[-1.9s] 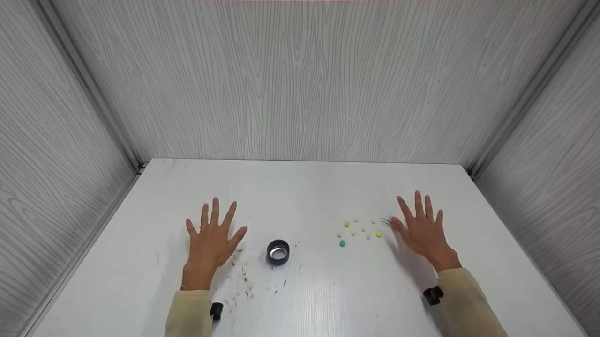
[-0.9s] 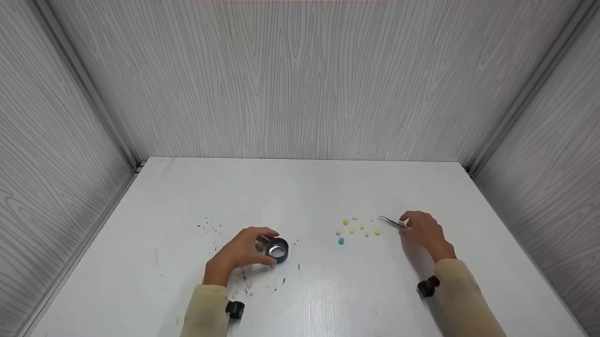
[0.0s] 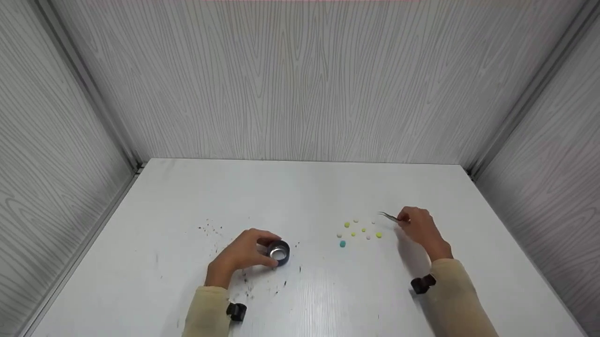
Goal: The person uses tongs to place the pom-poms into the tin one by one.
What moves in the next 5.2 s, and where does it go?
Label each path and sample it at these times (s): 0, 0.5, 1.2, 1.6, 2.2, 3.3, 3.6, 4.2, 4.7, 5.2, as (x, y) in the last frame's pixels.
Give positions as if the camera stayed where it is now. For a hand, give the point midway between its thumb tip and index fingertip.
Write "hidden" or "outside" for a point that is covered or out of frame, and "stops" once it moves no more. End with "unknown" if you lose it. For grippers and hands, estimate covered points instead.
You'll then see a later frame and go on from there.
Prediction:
metal tweezers: (393, 218) (374, 217) (362, 223) (357, 228) (356, 229) (353, 229) (338, 231) (311, 237) (304, 243) (306, 242)
cream white pom-pom: (339, 235) (339, 235) (339, 235) (339, 235) (339, 235) (336, 234) (321, 236) (293, 242) (285, 249) hidden
right hand: (394, 217) (375, 216) (359, 220) (354, 225) (353, 225) (351, 225) (335, 226) (307, 233) stops

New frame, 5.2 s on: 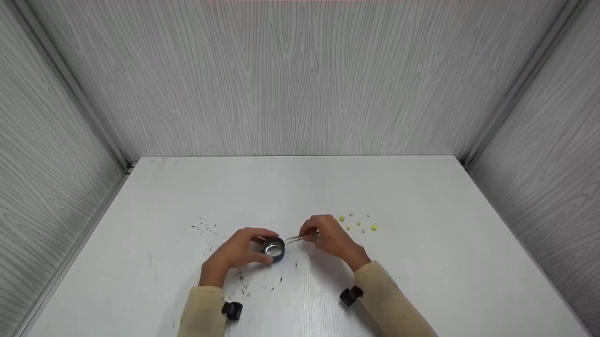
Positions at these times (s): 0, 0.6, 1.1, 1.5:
metal tweezers: (301, 237) (332, 218) (349, 214) (354, 215)
right hand: (299, 232) (326, 215) (344, 210) (349, 211)

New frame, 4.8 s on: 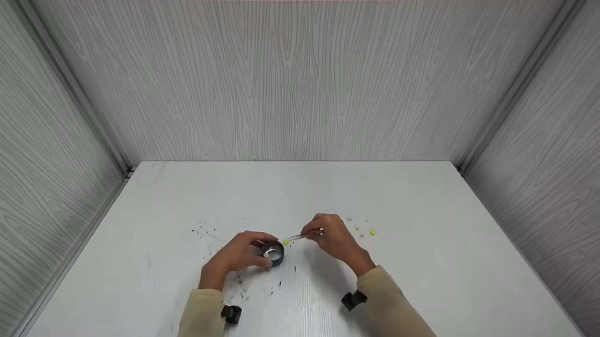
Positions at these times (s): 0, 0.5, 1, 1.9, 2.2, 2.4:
metal tweezers: (305, 235) (299, 240) (300, 241) (332, 220) (356, 214) (360, 214)
large yellow pom-pom: (286, 242) (281, 247) (281, 247) (271, 250) stops
right hand: (301, 230) (295, 235) (296, 236) (327, 217) (352, 210) (358, 210)

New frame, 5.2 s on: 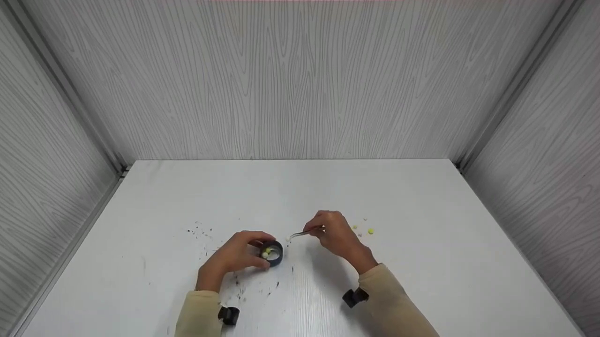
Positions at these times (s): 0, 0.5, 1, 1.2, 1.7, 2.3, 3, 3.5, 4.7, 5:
metal tweezers: (307, 232) (297, 242) (297, 241) (299, 240) (315, 227) (342, 224) (348, 232) (349, 234) (339, 227) (331, 229)
white pom-pom: (288, 238) (278, 248) (279, 249) (272, 252) stops
teal pom-pom: (334, 242) (334, 242) (334, 242) (334, 242) (334, 242) (334, 242) (334, 242) (336, 242) (324, 234) (315, 234)
right hand: (303, 228) (293, 235) (294, 235) (296, 233) (311, 223) (337, 221) (343, 229) (344, 231) (335, 224) (327, 225)

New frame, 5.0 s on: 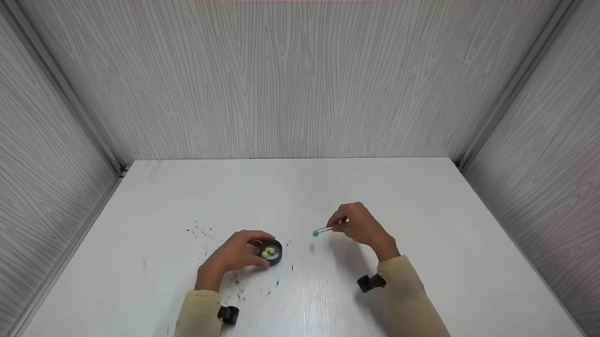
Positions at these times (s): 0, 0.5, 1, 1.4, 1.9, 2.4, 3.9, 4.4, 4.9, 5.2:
metal tweezers: (331, 227) (314, 233) (301, 237) (296, 242) (295, 243) (300, 239) (350, 223) (356, 223) stops
teal pom-pom: (315, 233) (297, 239) (284, 243) (278, 248) (279, 248) (276, 255) stops
right hand: (326, 224) (311, 228) (299, 232) (292, 237) (292, 237) (297, 233) (346, 218) (354, 218) stops

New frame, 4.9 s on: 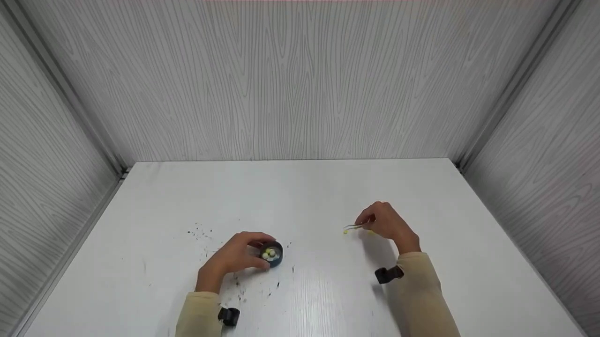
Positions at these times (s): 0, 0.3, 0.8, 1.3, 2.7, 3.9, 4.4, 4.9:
metal tweezers: (358, 226) (359, 226) (360, 226) (362, 227) (355, 223) (331, 228) (322, 230) (315, 232)
small yellow pom-pom: (345, 232) (345, 232) (346, 232) (348, 233) (341, 228) (316, 233) (307, 236) (299, 239)
right hand: (356, 221) (357, 223) (357, 223) (359, 223) (354, 218) (328, 223) (319, 226) (311, 228)

